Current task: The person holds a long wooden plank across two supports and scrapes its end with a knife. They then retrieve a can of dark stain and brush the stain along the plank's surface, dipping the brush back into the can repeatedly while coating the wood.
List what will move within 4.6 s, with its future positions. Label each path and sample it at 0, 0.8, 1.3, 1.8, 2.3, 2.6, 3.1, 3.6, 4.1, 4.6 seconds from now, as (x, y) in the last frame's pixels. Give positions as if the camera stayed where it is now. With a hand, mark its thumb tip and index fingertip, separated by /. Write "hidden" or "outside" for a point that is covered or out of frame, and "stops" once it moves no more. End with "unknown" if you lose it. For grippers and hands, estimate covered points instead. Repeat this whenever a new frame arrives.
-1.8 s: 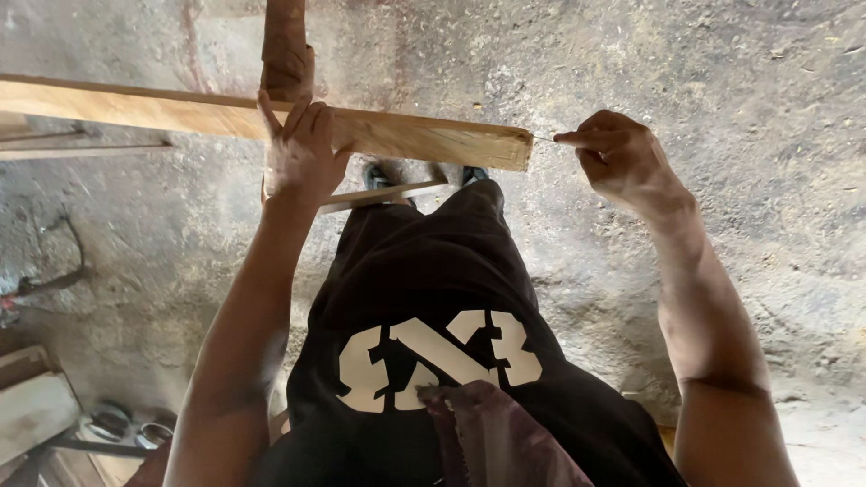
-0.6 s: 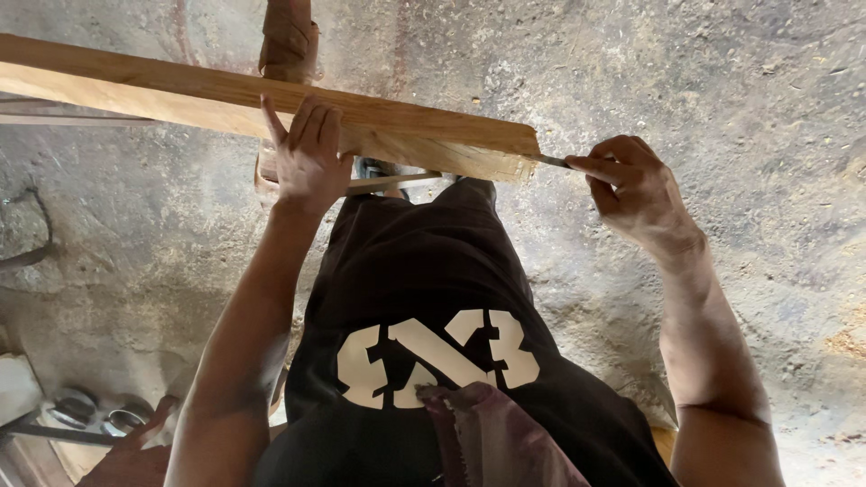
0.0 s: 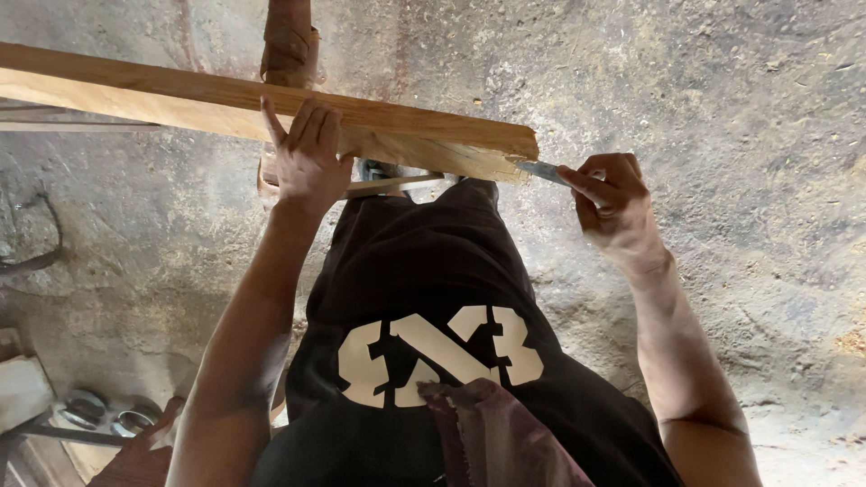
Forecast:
knife with dark handle: (559, 174) (558, 175) (545, 181) (569, 159) (548, 158) (562, 145) (554, 144) (582, 123) (544, 165) (539, 162)
left hand: (350, 150)/(337, 115) (348, 148)/(335, 113) (350, 146)/(336, 114) (350, 150)/(334, 117) (348, 151)/(334, 121) (347, 156)/(335, 122) (349, 158)/(335, 121) (347, 147)/(336, 113) (354, 122)/(340, 94) (355, 124)/(338, 93)
right hand: (571, 181)/(558, 178) (574, 184)/(561, 179) (559, 190)/(544, 190) (601, 160)/(600, 187) (579, 159)/(554, 164) (586, 145)/(567, 154) (584, 144)/(557, 156) (601, 136)/(588, 127) (540, 195)/(551, 164) (533, 187)/(544, 161)

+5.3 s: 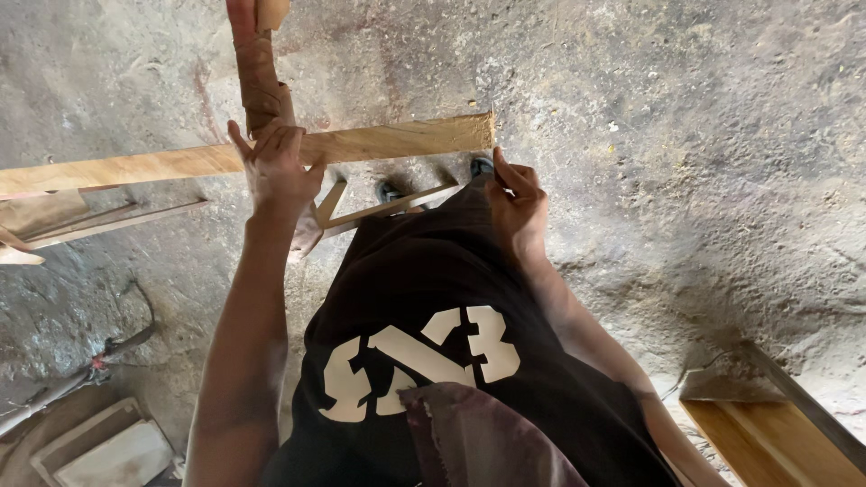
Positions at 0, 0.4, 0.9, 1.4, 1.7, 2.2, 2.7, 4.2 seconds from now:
knife with dark handle: (497, 154) (519, 161) (503, 160) (502, 155) (529, 161) (490, 147) (473, 171) (454, 164)
right hand: (491, 181)/(493, 154) (517, 191)/(528, 161) (505, 195)/(508, 166) (505, 190)/(507, 160) (530, 195)/(558, 154) (493, 185)/(494, 156) (474, 204)/(475, 172) (455, 163)/(456, 180)

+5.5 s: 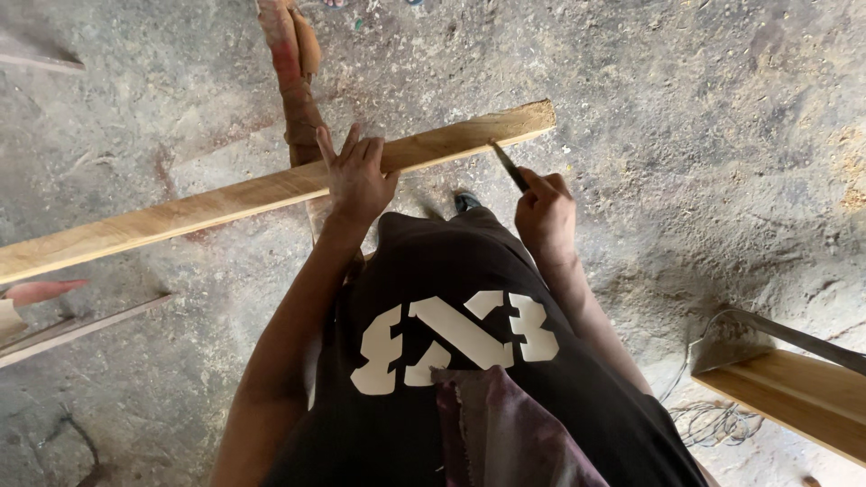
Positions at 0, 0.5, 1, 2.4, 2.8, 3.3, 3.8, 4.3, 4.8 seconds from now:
knife with dark handle: (514, 172) (555, 139) (551, 143) (584, 127) (589, 112) (564, 126) (574, 97) (552, 102) (559, 108)
left hand: (395, 173)/(380, 142) (392, 175)/(377, 145) (393, 171)/(378, 140) (385, 174)/(370, 146) (390, 187)/(378, 163) (387, 189)/(379, 167) (388, 187)/(379, 166) (392, 190)/(382, 165) (390, 168)/(378, 139)
right hand: (538, 190)/(525, 171) (565, 165)/(559, 140) (558, 171)/(556, 146) (613, 141)/(591, 128) (604, 106)/(590, 116) (581, 120)/(579, 130) (557, 125)/(560, 94) (544, 115)/(546, 85) (570, 117)/(561, 117)

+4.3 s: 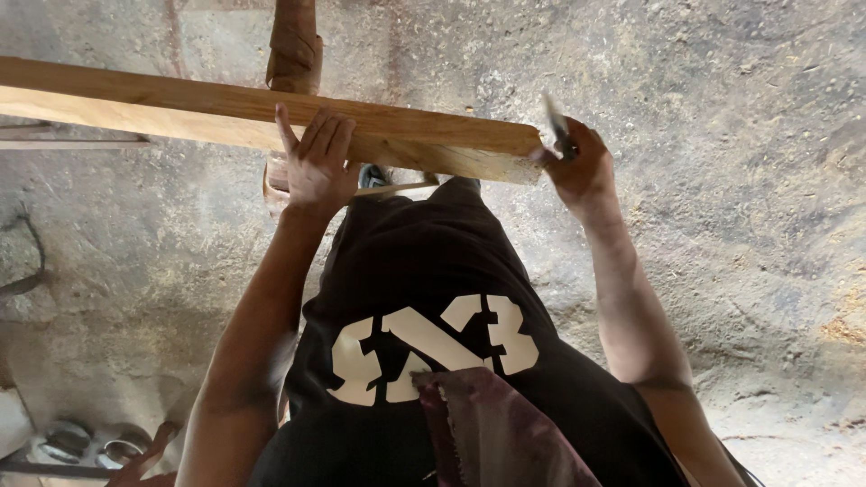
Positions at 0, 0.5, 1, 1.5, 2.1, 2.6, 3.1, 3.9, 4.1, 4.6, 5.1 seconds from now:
knife with dark handle: (559, 129) (567, 136) (561, 151) (545, 141) (598, 166) (430, 89) (357, 174) (276, 130) (237, 122) (251, 153) (249, 137)
left hand: (356, 152)/(350, 122) (361, 128)/(354, 92) (353, 131)/(347, 101) (354, 122)/(347, 95) (379, 134)/(344, 71) (315, 200)/(313, 173) (208, 293)/(216, 296) (77, 7)/outside (102, 30)/outside (117, 41)/outside (116, 38)/outside
right hand: (542, 140)/(563, 105) (573, 152)/(565, 146) (552, 169)/(555, 159) (545, 165)/(549, 148) (590, 170)/(594, 151) (446, 92)/(440, 90) (372, 185)/(358, 166) (281, 161)/(270, 132) (243, 153)/(222, 120) (258, 185)/(249, 156) (255, 160)/(245, 133)

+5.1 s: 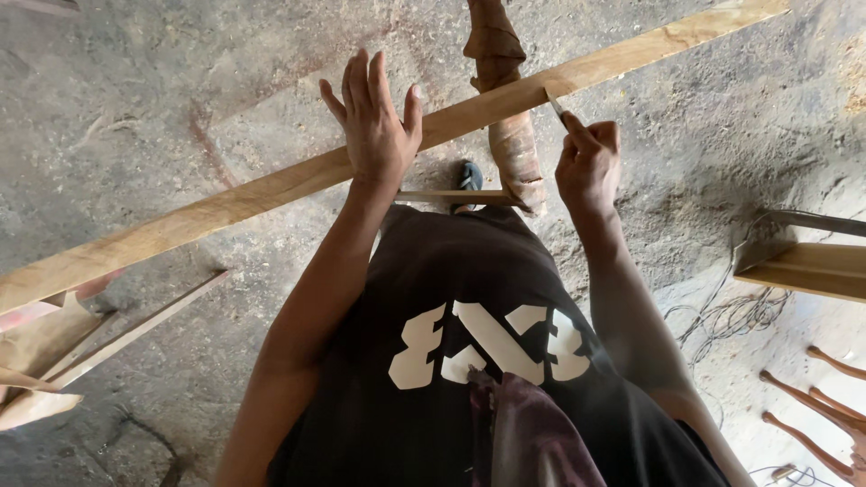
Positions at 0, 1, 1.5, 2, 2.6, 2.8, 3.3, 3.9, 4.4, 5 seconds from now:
knife with dark handle: (563, 114) (572, 102) (587, 86) (547, 111) (451, 118) (429, 128) (428, 145) (280, 219) (212, 222) (226, 225)
left hand: (415, 88)/(376, 50) (408, 85)/(368, 49) (414, 79)/(374, 43) (419, 107)/(383, 63) (282, 227)/(290, 244) (258, 257)/(238, 246) (250, 278)/(227, 266) (11, 198)/outside (63, 194)/outside (66, 195)/(6, 180)
right hand: (571, 132)/(564, 109) (574, 112)/(566, 93) (597, 85)/(579, 71) (556, 126)/(546, 108) (470, 125)/(460, 118) (449, 140)/(438, 129) (451, 156)/(442, 148) (301, 225)/(287, 221) (243, 230)/(209, 223) (252, 231)/(229, 224)

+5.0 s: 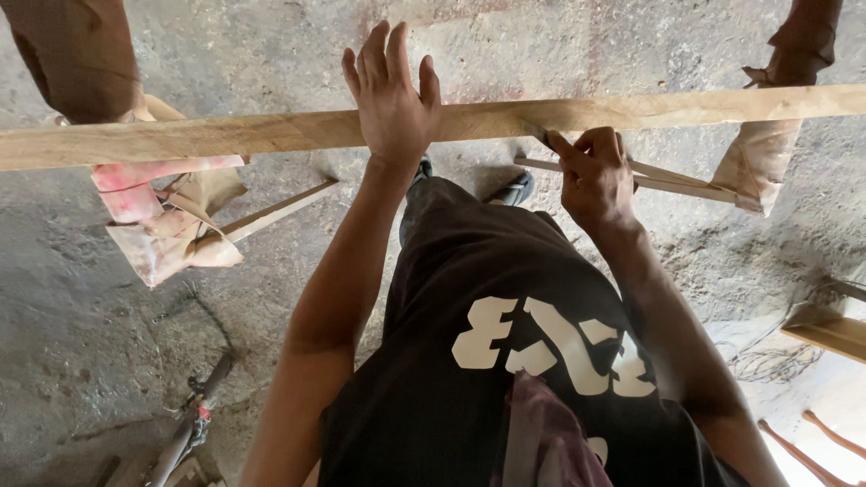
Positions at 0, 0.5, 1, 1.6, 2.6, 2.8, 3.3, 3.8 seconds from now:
knife with dark handle: (544, 138) (546, 135) (583, 115) (564, 141) (615, 159) (642, 191) (692, 331) (612, 412)
left hand: (425, 59)/(397, 24) (425, 60)/(400, 25) (427, 57)/(400, 23) (428, 61)/(403, 29) (424, 70)/(412, 32) (413, 72)/(403, 79) (538, 160)/(543, 152) (644, 336)/(635, 328)
right hand: (569, 152)/(552, 138) (569, 152)/(553, 137) (608, 125)/(588, 119) (578, 152)/(584, 158) (623, 172)/(618, 162) (623, 202)/(627, 189) (672, 320)/(654, 329) (601, 415)/(592, 406)

